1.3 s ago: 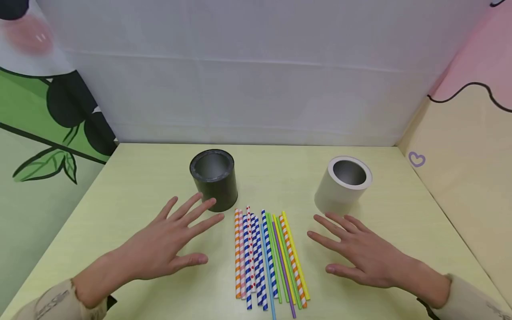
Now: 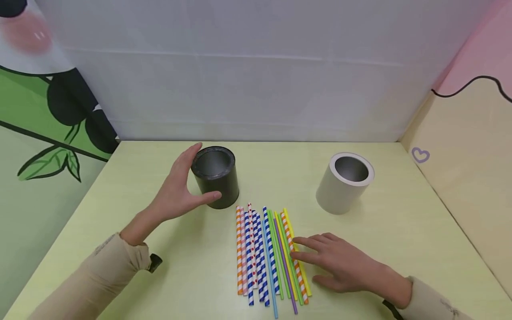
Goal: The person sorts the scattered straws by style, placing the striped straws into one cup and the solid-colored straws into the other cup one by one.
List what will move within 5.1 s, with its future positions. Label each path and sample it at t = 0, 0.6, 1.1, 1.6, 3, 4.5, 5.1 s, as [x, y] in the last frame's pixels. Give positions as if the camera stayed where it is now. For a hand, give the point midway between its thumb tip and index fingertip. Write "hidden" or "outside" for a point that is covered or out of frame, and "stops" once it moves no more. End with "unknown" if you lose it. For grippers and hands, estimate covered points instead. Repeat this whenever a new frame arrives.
yellow straw: [298, 251] [298, 251] [296, 251] [295, 260] [300, 232] [248, 150] [239, 139]
right hand: [294, 267] [297, 287] [296, 294] [292, 308] [289, 276] [253, 170] [242, 144]

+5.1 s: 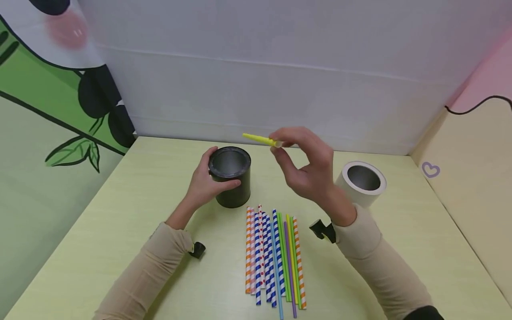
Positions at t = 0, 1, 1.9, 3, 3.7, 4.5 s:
yellow straw: [262, 140] [235, 152] [230, 160] [230, 163] [227, 169] [228, 170]
right hand: [266, 145] [232, 147] [224, 152] [223, 163] [222, 170] [243, 167]

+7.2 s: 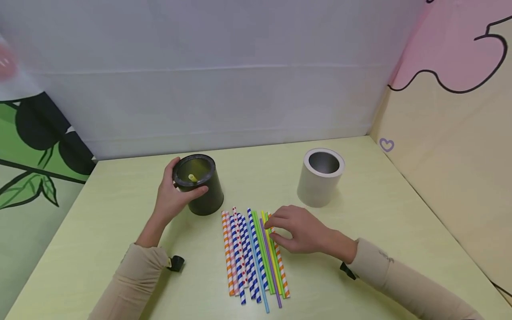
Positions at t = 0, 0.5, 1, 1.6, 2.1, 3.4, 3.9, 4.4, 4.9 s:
orange-and-white striped straw: [279, 254] [279, 254] [279, 254] [279, 254] [279, 255] [284, 255] [285, 254] [283, 235] [280, 216]
right hand: [261, 233] [267, 250] [272, 266] [271, 275] [274, 277] [277, 277] [274, 275] [270, 258] [266, 239]

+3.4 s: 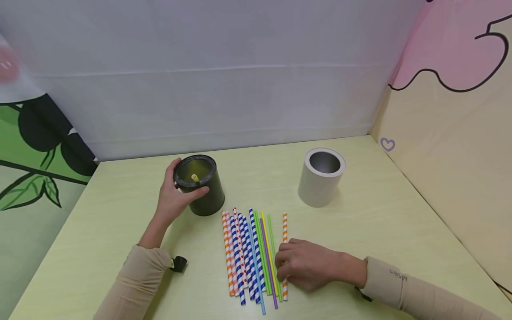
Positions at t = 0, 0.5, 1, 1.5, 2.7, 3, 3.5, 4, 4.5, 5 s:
orange-and-white striped straw: [285, 255] [286, 254] [283, 235] [280, 216] [279, 183] [297, 162] [309, 132] [302, 121] [259, 124] [235, 136]
right hand: [277, 277] [275, 275] [271, 258] [267, 239] [264, 205] [289, 169] [312, 129] [307, 116] [261, 115] [234, 129]

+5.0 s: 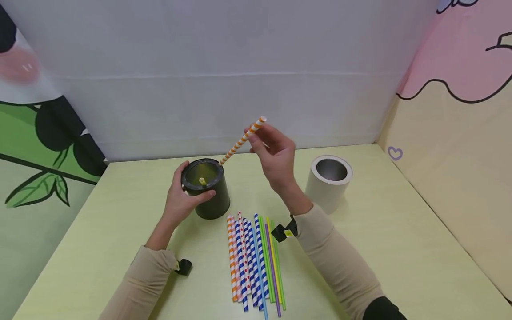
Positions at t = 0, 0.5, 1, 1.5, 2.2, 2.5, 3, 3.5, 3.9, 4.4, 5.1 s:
orange-and-white striped straw: [243, 140] [226, 150] [215, 163] [212, 171] [211, 175] [209, 177] [204, 181] stops
right hand: [242, 133] [225, 142] [214, 154] [207, 164] [205, 175] [203, 178] [202, 180] [212, 178] [240, 174] [254, 175] [251, 211]

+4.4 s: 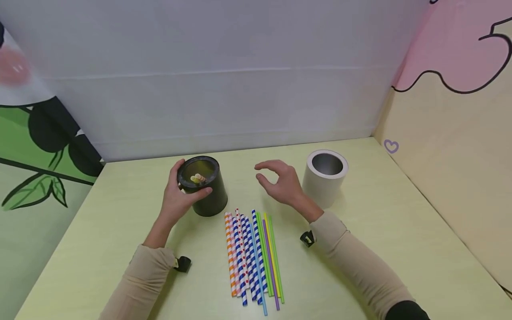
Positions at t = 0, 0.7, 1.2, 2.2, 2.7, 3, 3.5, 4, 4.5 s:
blue-and-white striped straw: [259, 251] [259, 251] [259, 251] [259, 251] [260, 249] [256, 249] [256, 248] [257, 243] [260, 221]
right hand: [249, 172] [247, 208] [250, 256] [257, 290] [255, 291] [256, 290] [254, 290] [248, 280] [247, 256]

